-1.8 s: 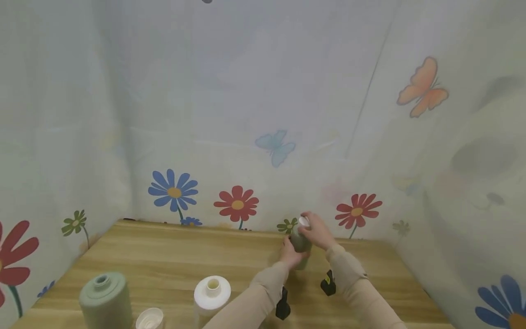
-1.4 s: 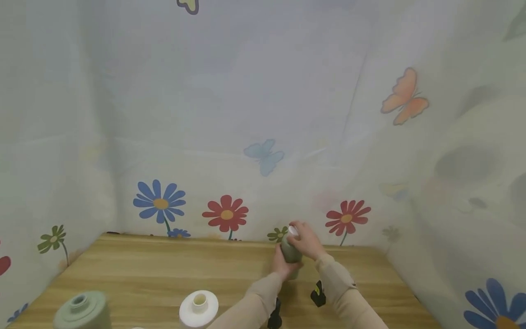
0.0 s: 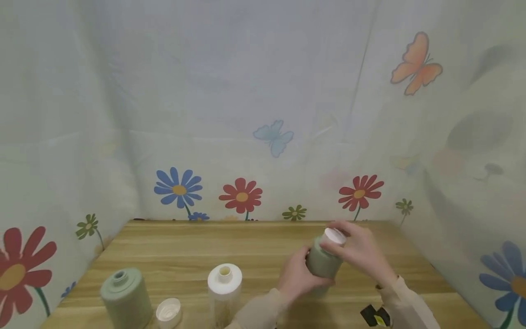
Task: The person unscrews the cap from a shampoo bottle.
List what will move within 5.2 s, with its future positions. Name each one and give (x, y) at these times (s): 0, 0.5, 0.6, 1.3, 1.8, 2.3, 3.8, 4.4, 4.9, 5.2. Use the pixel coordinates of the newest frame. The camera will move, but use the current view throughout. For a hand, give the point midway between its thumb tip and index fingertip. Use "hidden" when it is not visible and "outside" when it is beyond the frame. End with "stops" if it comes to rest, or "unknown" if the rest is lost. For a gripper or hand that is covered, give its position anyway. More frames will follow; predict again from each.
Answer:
green shampoo bottle: (323, 263) (313, 302) (310, 305) (287, 321) (283, 320) stops
white bottle cap: (333, 238) (329, 277) (326, 280) (306, 304) (302, 309) (303, 306) stops
left hand: (320, 263) (309, 302) (306, 306) (282, 319) stops
right hand: (316, 234) (309, 272) (307, 277) (292, 304) (289, 306) (291, 304) (295, 297) (293, 303) (294, 295) (294, 300)

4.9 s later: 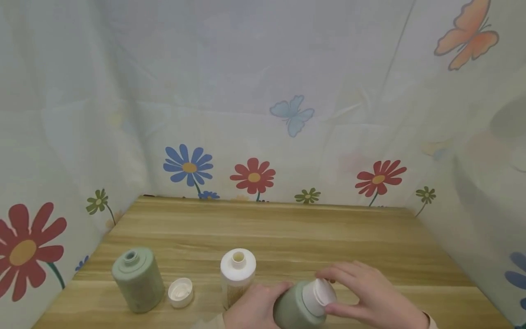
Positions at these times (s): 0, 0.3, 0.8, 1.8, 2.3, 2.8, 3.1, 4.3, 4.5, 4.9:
right hand: (313, 289) (313, 294) (314, 297) (317, 304) (314, 294) (312, 300) (313, 307) (310, 307) (308, 296) (308, 297)

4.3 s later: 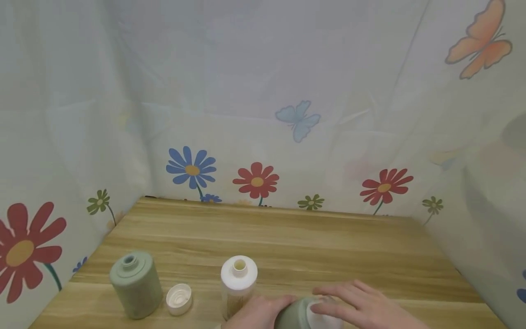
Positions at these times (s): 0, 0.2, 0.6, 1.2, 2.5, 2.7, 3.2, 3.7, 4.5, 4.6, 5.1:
green shampoo bottle: (296, 316) (296, 316) (296, 317) (295, 317) (296, 320) (294, 321) (296, 322) (302, 322) (325, 322) (334, 320) (346, 309)
white bottle cap: (325, 315) (325, 315) (325, 316) (326, 317) (326, 317) (326, 318) (329, 317) (344, 309) (370, 294) (372, 293) (386, 301)
left hand: (294, 317) (293, 317) (294, 317) (295, 317) (293, 319) (293, 320) (294, 321) (295, 322) (320, 321) (328, 319) (343, 302)
right hand: (314, 320) (312, 308) (311, 310) outside (313, 325) (310, 319) (312, 314) (325, 306) (356, 290) (361, 290) (371, 297)

